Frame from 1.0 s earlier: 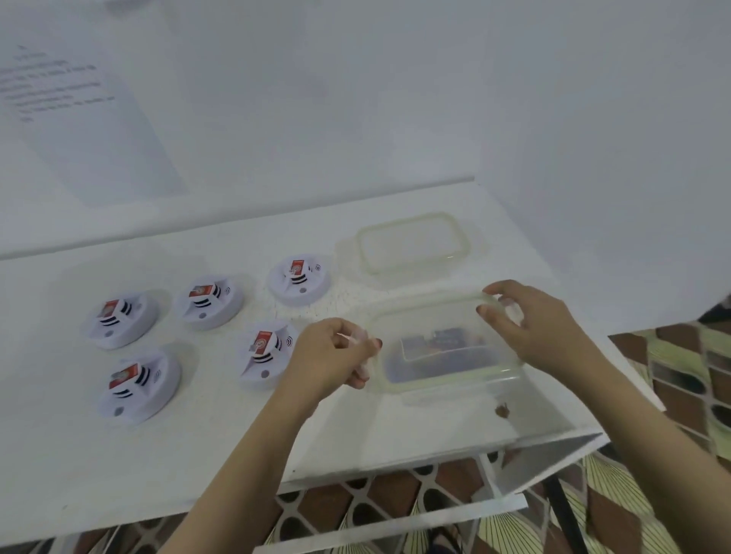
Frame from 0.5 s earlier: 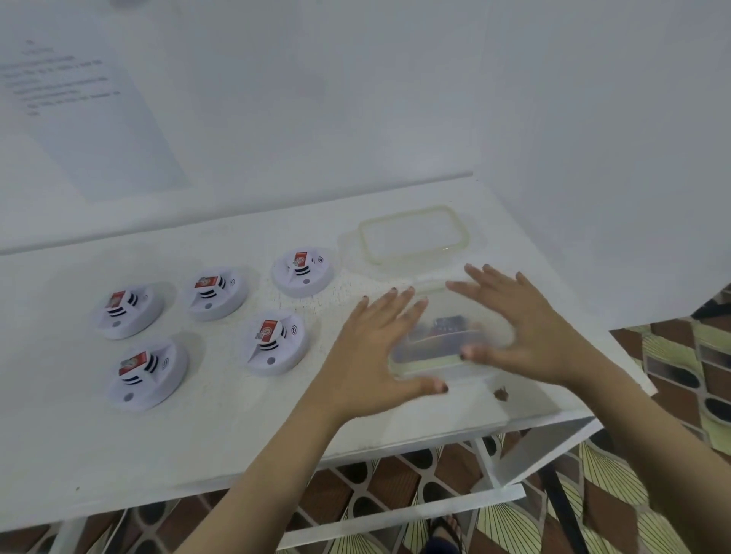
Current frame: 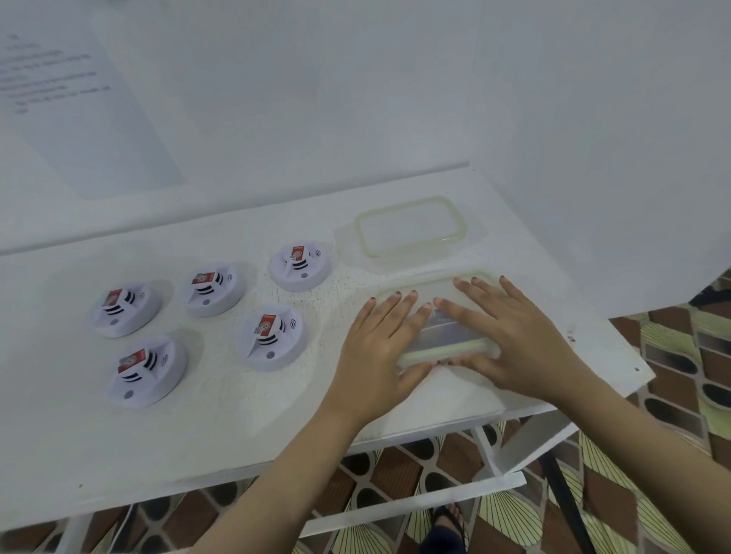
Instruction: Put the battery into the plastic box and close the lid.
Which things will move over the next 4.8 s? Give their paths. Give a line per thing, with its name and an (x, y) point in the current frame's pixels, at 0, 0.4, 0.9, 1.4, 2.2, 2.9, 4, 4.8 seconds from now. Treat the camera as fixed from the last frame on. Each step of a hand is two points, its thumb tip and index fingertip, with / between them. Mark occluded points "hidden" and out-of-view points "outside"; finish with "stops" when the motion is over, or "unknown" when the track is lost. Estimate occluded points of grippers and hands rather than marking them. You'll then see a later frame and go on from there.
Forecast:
clear lidded plastic box with batteries: (436, 323) (420, 342) (416, 339) (422, 347) (426, 338) (409, 357) (419, 344) (430, 234)
left hand: (436, 354)/(428, 306) (359, 334)/(408, 299) (430, 400)/(417, 325) (394, 398)/(425, 330) (418, 379)/(409, 325) (375, 374)/(398, 316) (353, 314)/(368, 296) (368, 250)/(376, 217)
right hand: (445, 351)/(437, 301) (456, 390)/(428, 325) (431, 402)/(430, 337) (467, 355)/(443, 311) (456, 362)/(461, 319) (470, 418)/(448, 335) (486, 368)/(457, 330) (494, 220)/(468, 198)

